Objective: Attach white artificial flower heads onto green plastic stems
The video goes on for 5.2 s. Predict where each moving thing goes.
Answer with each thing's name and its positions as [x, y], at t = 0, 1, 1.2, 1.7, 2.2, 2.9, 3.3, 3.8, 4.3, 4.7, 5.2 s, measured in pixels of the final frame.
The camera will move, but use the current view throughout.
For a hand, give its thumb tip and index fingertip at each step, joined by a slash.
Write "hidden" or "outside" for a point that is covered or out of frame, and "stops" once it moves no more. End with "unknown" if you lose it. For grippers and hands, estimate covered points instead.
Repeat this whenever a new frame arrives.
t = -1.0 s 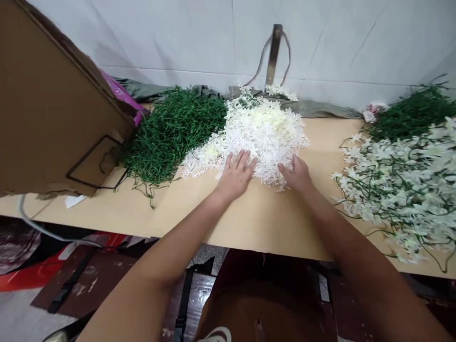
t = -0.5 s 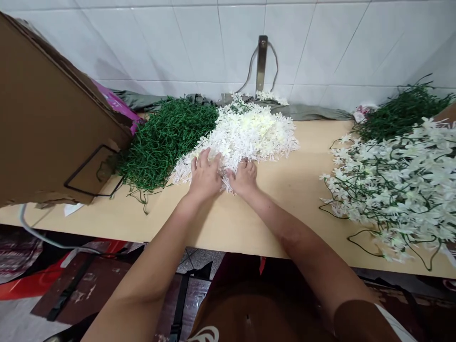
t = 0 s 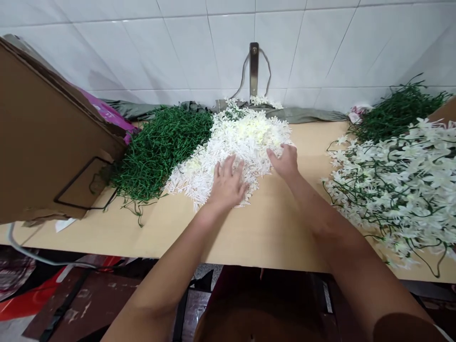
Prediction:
pile of white flower parts: [237, 147] [242, 148] [243, 145] [244, 138] [243, 140] [235, 144] [240, 143] stops
left hand: [244, 183]/[241, 163] [209, 160]/[198, 159] [209, 162]/[200, 160] [223, 157]/[211, 149] [224, 169]/[215, 154] [184, 167]/[187, 162] [178, 170]/[180, 165] stops
right hand: [265, 151]/[276, 146] [237, 177]/[261, 152] [225, 197]/[240, 163] [234, 171]/[245, 146] [229, 185]/[238, 161] [212, 209]/[209, 182] [222, 172]/[215, 163] [214, 198]/[213, 190] [216, 178]/[215, 181] [193, 165]/[192, 163] [189, 155]/[188, 157]

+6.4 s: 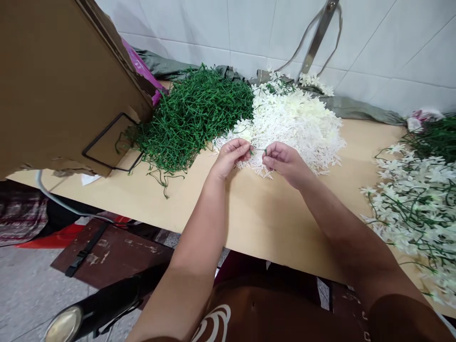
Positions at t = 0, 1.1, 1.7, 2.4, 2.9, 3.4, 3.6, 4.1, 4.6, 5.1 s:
green plastic stem: [266, 153] [276, 193] stops
white flower head: [252, 150] [226, 143] [240, 143] [239, 145] [243, 142] [241, 144] [241, 143] [246, 140] [242, 142] [245, 144]
left hand: [252, 143]/[251, 149] [221, 127]/[224, 139] [247, 141]/[242, 146] [247, 141]/[241, 152] [249, 140]/[244, 144] [246, 142]/[240, 150] [245, 139]/[238, 152] [249, 139]/[243, 145] [244, 139]/[238, 149] [244, 136]/[241, 150]
right hand: [260, 160]/[267, 157] [242, 139]/[237, 139] [245, 147]/[244, 143] [242, 144]/[245, 146] [248, 141]/[250, 144] [242, 145]/[245, 146] [240, 145]/[244, 145] [247, 144]/[247, 144] [239, 145]/[244, 143] [244, 139]/[250, 141]

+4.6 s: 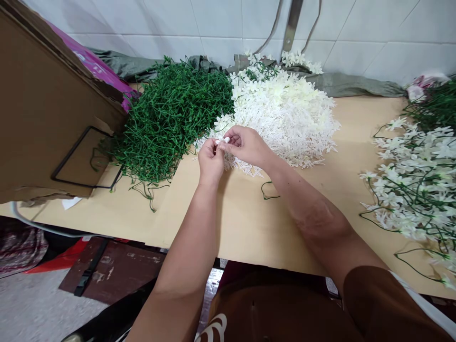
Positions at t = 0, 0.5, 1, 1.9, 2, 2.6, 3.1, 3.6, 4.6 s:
white flower head: [223, 142] [227, 143] [230, 135] [208, 135] [208, 135] [227, 142] [231, 142] [231, 144] [226, 141]
left hand: [226, 137]/[221, 150] [224, 134]/[223, 150] [234, 138]/[228, 134] [210, 131]/[204, 136] [210, 132]/[206, 137] [231, 142]/[224, 141] [231, 142]/[225, 141] [236, 141]/[227, 140] [225, 135]/[220, 142]
right hand: [220, 145]/[225, 142] [226, 138]/[232, 139] [234, 132]/[234, 139] [247, 148]/[247, 144] [249, 144]/[249, 144] [239, 138]/[232, 139] [240, 142]/[232, 138] [239, 145]/[233, 139] [225, 144]/[228, 134]

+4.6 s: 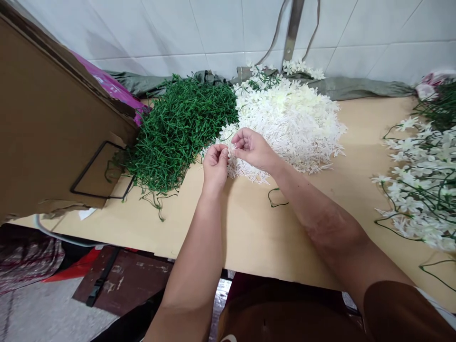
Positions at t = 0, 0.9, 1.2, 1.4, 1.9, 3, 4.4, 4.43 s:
green plastic stem: [276, 199] [276, 199] [276, 199] [276, 199] [279, 196] [268, 174] [264, 180] [264, 182]
white flower head: [232, 149] [228, 149] [264, 119] [281, 133] [281, 155] [273, 160] [266, 171] [266, 172]
left hand: [231, 143]/[227, 151] [230, 144]/[227, 155] [230, 144]/[230, 158] [272, 171]/[260, 178] [272, 185]/[272, 188] [267, 159]/[261, 163] [269, 169]/[257, 174] [269, 169]/[256, 174]
right hand: [231, 152]/[234, 143] [224, 152]/[231, 148] [253, 119]/[261, 121] [270, 134]/[280, 135] [277, 155]/[280, 156] [269, 159]/[271, 159] [258, 175]/[266, 169] [257, 175]/[266, 169]

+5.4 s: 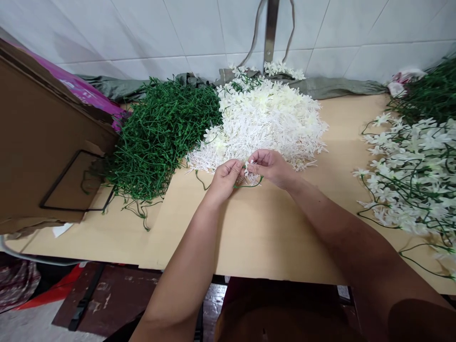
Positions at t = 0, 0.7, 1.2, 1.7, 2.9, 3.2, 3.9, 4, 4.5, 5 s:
green plastic stem: [247, 181] [248, 184] [250, 180] [256, 167] [245, 173] [247, 182] [247, 202] stops
white flower head: [248, 168] [249, 175] [247, 167] [256, 173] [254, 177] [256, 187] [251, 217] stops
small white flower stamen: hidden hidden hidden hidden hidden hidden [256, 147] [252, 149] [244, 156] [245, 158]
left hand: [247, 161]/[241, 176] [252, 168]/[242, 183] [247, 161]/[241, 176] [253, 170]/[254, 158] [251, 164]/[247, 162] [259, 170]/[254, 173] [247, 159]/[242, 149] [246, 158]/[242, 147] [243, 153]/[238, 157] [244, 154]/[240, 163]
right hand: [241, 174]/[250, 166] [241, 183]/[250, 173] [240, 174]/[250, 166] [245, 154]/[258, 154] [261, 183]/[271, 182] [263, 155]/[260, 153] [261, 147]/[258, 150] [257, 151]/[255, 154] [236, 163]/[242, 158] [241, 160]/[241, 160]

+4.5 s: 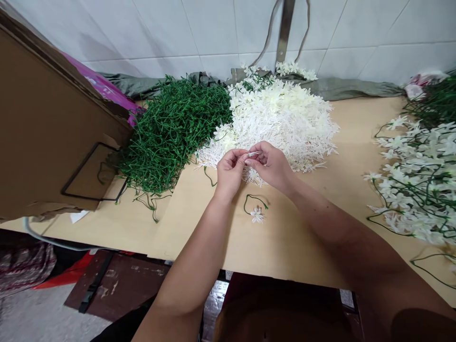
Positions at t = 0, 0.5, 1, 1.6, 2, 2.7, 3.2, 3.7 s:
small white flower stamen: [252, 154] [253, 156] [261, 153] [260, 160] [259, 162] [263, 158] [253, 145] [253, 144]
white flower head: hidden hidden hidden hidden [221, 135] [231, 147] [242, 144] [247, 145]
left hand: [252, 150]/[246, 154] [253, 151]/[248, 161] [203, 145]/[208, 149] [202, 144]/[204, 138] [217, 133]/[216, 134] [228, 146]/[226, 146] [239, 145]/[237, 142] [247, 144]/[244, 142]
right hand: [245, 160]/[250, 156] [250, 158]/[250, 157] [255, 155]/[257, 156] [256, 161]/[256, 164] [256, 161]/[255, 166] [257, 157]/[256, 162] [249, 145]/[249, 146] [250, 144]/[251, 145]

